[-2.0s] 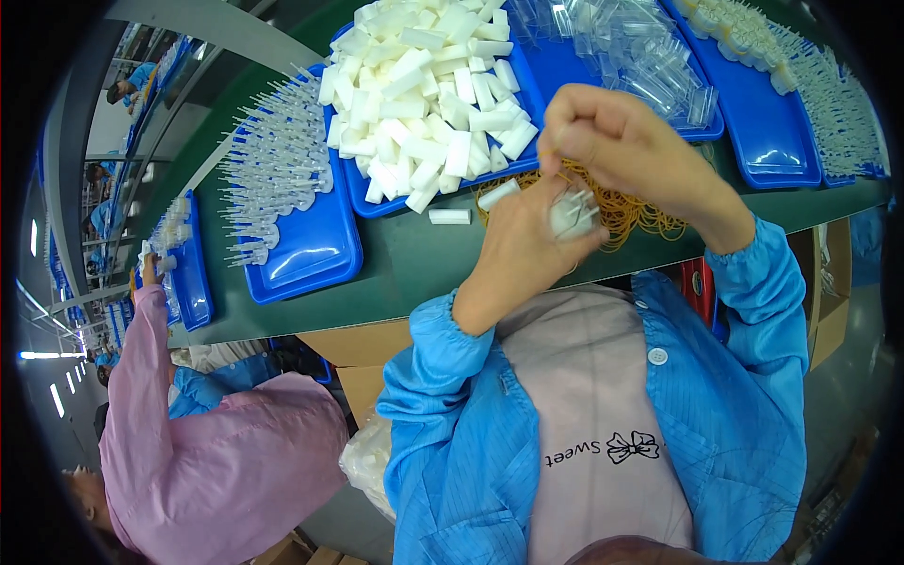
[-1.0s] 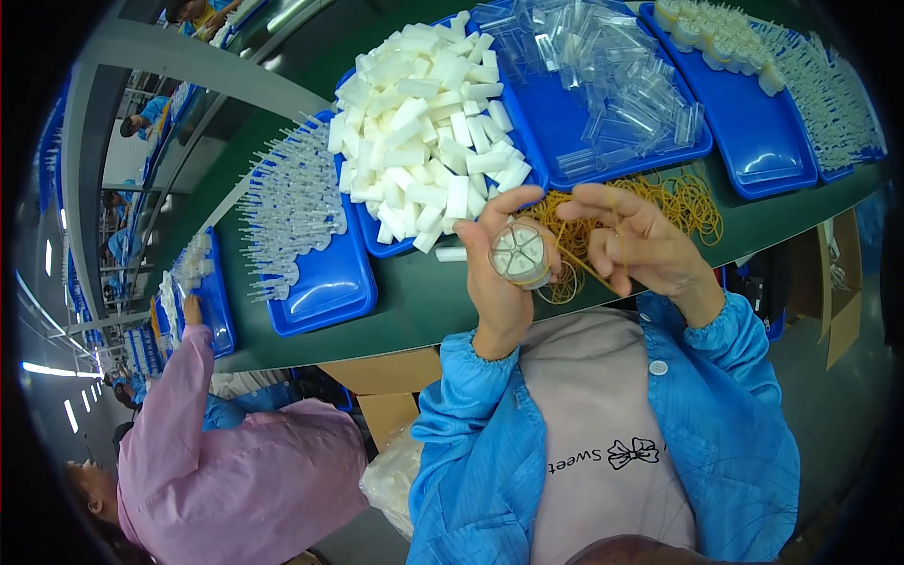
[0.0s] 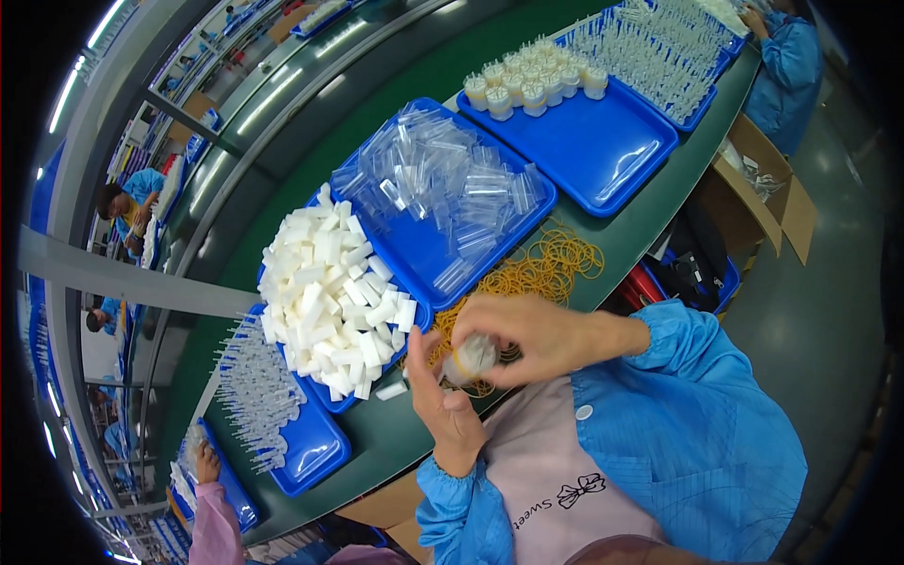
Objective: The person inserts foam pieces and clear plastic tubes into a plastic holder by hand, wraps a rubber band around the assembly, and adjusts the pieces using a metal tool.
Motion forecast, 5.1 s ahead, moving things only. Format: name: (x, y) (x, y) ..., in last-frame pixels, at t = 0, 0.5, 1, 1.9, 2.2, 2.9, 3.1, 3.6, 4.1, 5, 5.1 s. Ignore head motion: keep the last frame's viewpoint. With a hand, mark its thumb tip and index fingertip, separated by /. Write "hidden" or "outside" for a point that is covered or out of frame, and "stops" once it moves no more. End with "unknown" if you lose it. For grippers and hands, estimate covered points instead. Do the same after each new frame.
rubber-banded foam and tube assembly: (470, 359) (586, 104) hidden hidden hidden (591, 95) stops
rubber-banded foam and tube assembly: hidden hidden hidden (521, 61) (489, 99) (407, 211) (397, 253) (422, 256) stops
rubber-banded foam and tube assembly: hidden hidden hidden hidden hidden (394, 188) (393, 202) (392, 236) stops
rubber-banded foam and tube assembly: hidden hidden hidden hidden hidden (475, 93) (475, 93) (475, 93) (481, 93) (448, 353) (451, 357)
left hand: (453, 396)/(413, 332) (393, 413)/(384, 361) (394, 408)/(390, 362) (395, 408)/(395, 368) (386, 416)/(390, 376) (395, 413)/(404, 377) (400, 422)/(410, 388) unknown
right hand: (493, 372)/(467, 347) (584, 106)/(583, 82) (562, 89)/(543, 64) (541, 36)/(527, 28) (494, 84)/(484, 69) (423, 212)/(404, 198) (396, 250)/(384, 239) (384, 206)/(369, 184) (490, 91)/(476, 78) (592, 360)/(597, 382) (588, 355)/(597, 373)

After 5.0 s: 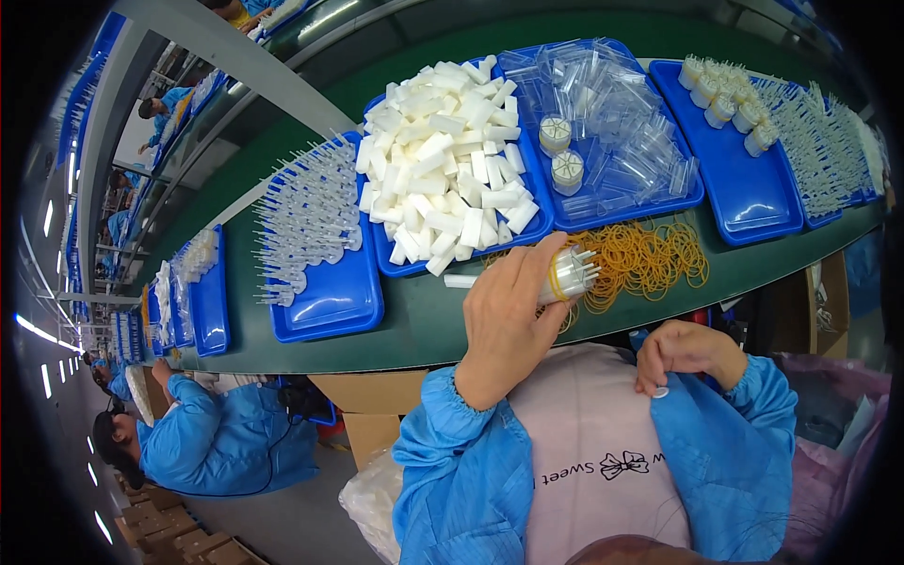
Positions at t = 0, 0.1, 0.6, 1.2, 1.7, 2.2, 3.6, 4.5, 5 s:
rubber-banded foam and tube assembly: (565, 275) (564, 280) (548, 284) (539, 296) (506, 328) (513, 334) (507, 324) (510, 315) (549, 354)
thin metal tool: hidden hidden hidden hidden hidden hidden hidden (639, 365) (604, 320)
left hand: (566, 293)/(560, 241) (566, 296)/(559, 244) (557, 298)/(536, 241) (546, 313)/(529, 259) (523, 333)/(500, 278) (527, 337)/(506, 283) (531, 332)/(510, 274) (534, 330)/(512, 282) (588, 343)/(571, 326)
right hand: (664, 356)/(653, 378) (643, 350)/(638, 372) (647, 384)/(646, 385) (633, 368)/(629, 370) (625, 343)/(622, 344) (622, 329)/(620, 330) (621, 353)/(619, 351) (645, 358)/(644, 360) (627, 298)/(623, 306)

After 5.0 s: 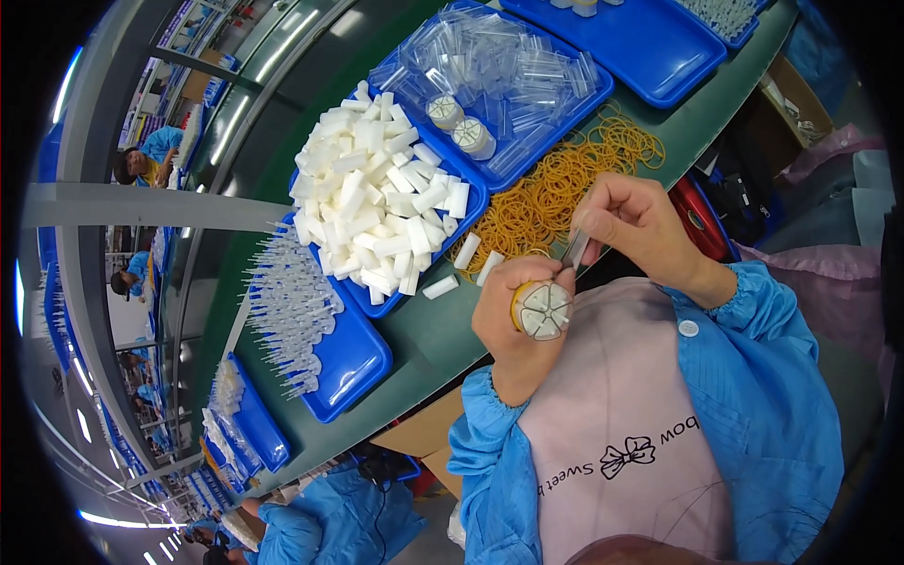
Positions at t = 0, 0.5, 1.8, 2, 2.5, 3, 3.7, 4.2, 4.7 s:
rubber-banded foam and tube assembly: (541, 309) (539, 278) (516, 237) (515, 244) (516, 241) (513, 237) (516, 236) (511, 235) (469, 274)
thin metal tool: (576, 249) (574, 235) (563, 195) (546, 198) (548, 216) (542, 214) (543, 210) (538, 202) (555, 177)
left hand: (577, 279)/(547, 273) (576, 266)/(547, 251) (558, 257)/(500, 205) (555, 261)/(504, 216) (552, 263)/(500, 205) (544, 259)/(496, 204) (544, 256)/(495, 204) (543, 252)/(496, 200) (501, 290)/(445, 264)
right hand: (584, 216)/(588, 226) (572, 243)/(575, 238) (581, 184)/(581, 180) (564, 188)/(569, 180) (562, 205)/(571, 198) (554, 205)/(564, 201) (555, 200)/(562, 198) (552, 191)/(560, 188) (568, 165)/(573, 169)

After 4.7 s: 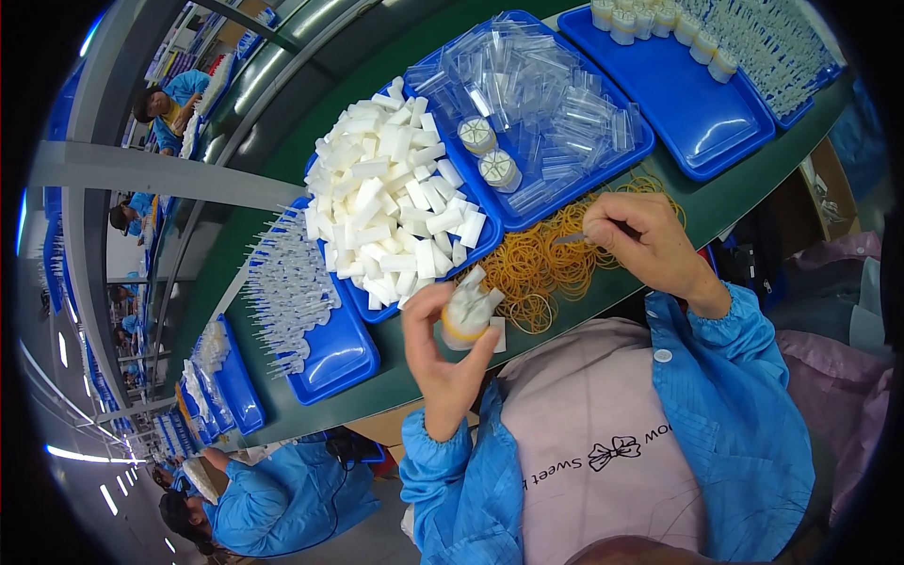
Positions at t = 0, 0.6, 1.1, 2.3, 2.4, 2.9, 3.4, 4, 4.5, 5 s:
rubber-banded foam and tube assembly: (500, 171) (500, 171) (500, 171) (547, 281) (546, 277) (570, 282) (571, 275) (567, 272) (571, 272) (580, 278)
rubber-banded foam and tube assembly: (468, 314) (427, 344) stops
thin metal tool: (572, 239) (575, 240) (609, 250) (580, 259) (578, 255) (600, 268) (608, 245) (615, 249) (602, 254) (625, 268)
left hand: (494, 330)/(447, 297) (434, 368)/(382, 354) (517, 186)/(461, 163) (575, 301)/(538, 246) (573, 299)/(537, 244) (587, 305)/(568, 253) (592, 298)/(569, 243) (591, 295)/(569, 240) (594, 296)/(575, 241) (599, 302)/(587, 249)
right hand: (587, 231)/(592, 233) (590, 233)/(594, 235) (620, 243)/(627, 245) (594, 248)/(605, 248) (591, 246)/(602, 246) (615, 262)/(621, 253) (625, 240)/(633, 233) (631, 243)/(633, 238) (619, 253)/(622, 246) (635, 262)/(641, 252)

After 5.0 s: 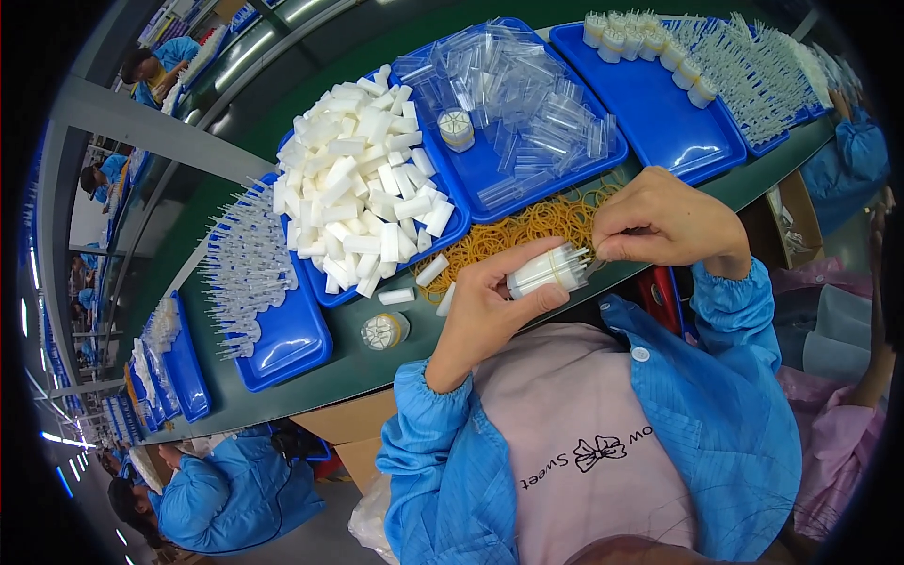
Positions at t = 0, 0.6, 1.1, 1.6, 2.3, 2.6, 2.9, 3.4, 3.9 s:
rubber-banded foam and tube assembly: (547, 273) (315, 339) (350, 337) stops
rubber-banded foam and tube assembly: (456, 130) (456, 130) (456, 130) (456, 130) (447, 238) (428, 252) (438, 252) (448, 255) (453, 256)
thin metal tool: (593, 263) (602, 230) (583, 236) (541, 112) (490, 186) (461, 177) (471, 212) (479, 229) (476, 222)
left hand: (566, 294)/(556, 244) (349, 341)/(294, 324) (357, 360)/(310, 338) (516, 278)/(491, 234) (481, 257)/(401, 222) (466, 263)/(401, 225) (466, 265)/(413, 223) (478, 272)/(429, 224) (480, 269)/(434, 223)
right hand: (605, 256)/(610, 249) (615, 217)/(622, 219) (596, 223)/(606, 225) (516, 136)/(495, 96) (466, 234)/(455, 185) (484, 194)/(478, 178) (494, 202)/(506, 198) (494, 224)/(510, 225) (495, 223)/(507, 217)

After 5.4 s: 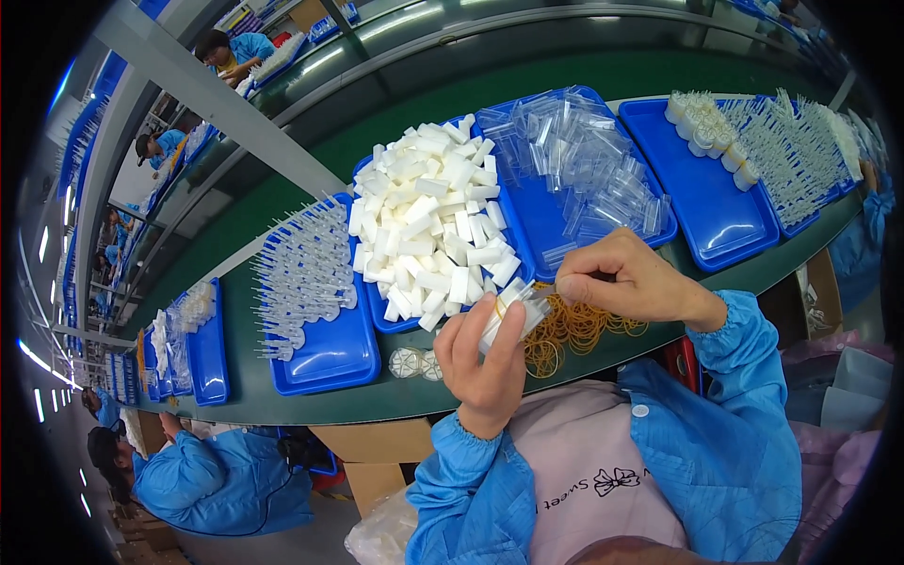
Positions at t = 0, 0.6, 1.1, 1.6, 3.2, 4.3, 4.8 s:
rubber-banded foam and tube assembly: (511, 316) (484, 318) (539, 334) (542, 326) (576, 339) (547, 319) (549, 308)
thin metal tool: (545, 290) (566, 279) (559, 284) (565, 304) (614, 308) (723, 252) (694, 268)
left hand: (508, 332)/(520, 306) (452, 324)/(503, 296) (488, 316)/(546, 294) (491, 307)/(553, 295) (552, 305)/(591, 333) (522, 302)/(561, 298) (563, 329)/(535, 279)
right hand: (562, 291)/(568, 296) (584, 280)/(586, 286) (564, 359)/(525, 273) (587, 298)/(592, 295) (633, 301)/(636, 296) (696, 273)/(694, 241) (686, 300)/(701, 253)

